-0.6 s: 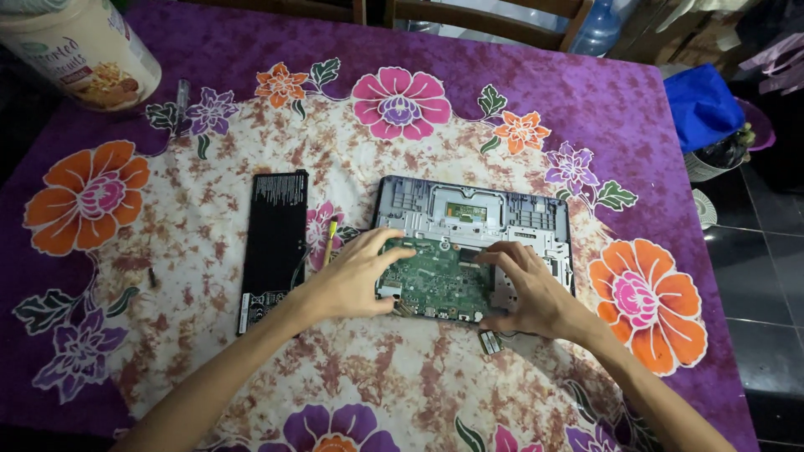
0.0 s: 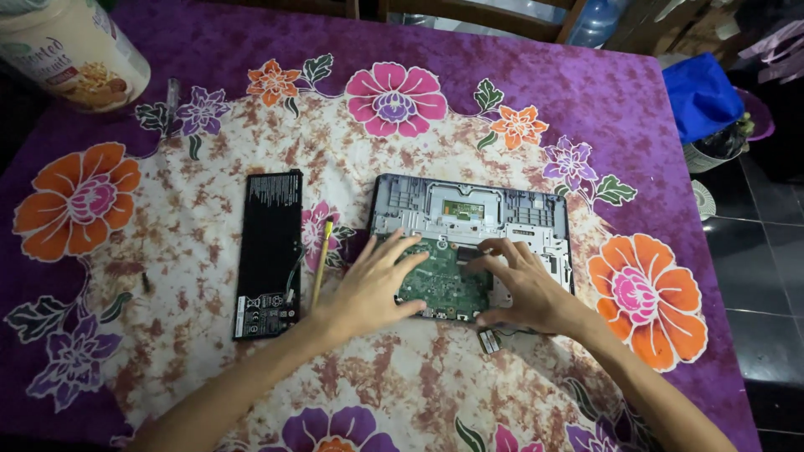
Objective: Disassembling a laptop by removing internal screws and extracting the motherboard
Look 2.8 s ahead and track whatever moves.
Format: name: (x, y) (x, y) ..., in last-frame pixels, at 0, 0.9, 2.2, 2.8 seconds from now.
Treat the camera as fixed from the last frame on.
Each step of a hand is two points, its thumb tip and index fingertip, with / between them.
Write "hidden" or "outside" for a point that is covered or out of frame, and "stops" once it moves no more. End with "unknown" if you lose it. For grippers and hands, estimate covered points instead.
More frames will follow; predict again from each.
small wireless card: (489, 340) (489, 341) (504, 313) (500, 311)
left hand: (426, 305)/(428, 253) (465, 322)/(479, 294) (474, 324)/(483, 297) (473, 323)/(483, 298)
right hand: (475, 324)/(471, 271) (529, 378)/(504, 363) (503, 326)/(503, 315) (500, 330)/(502, 315)

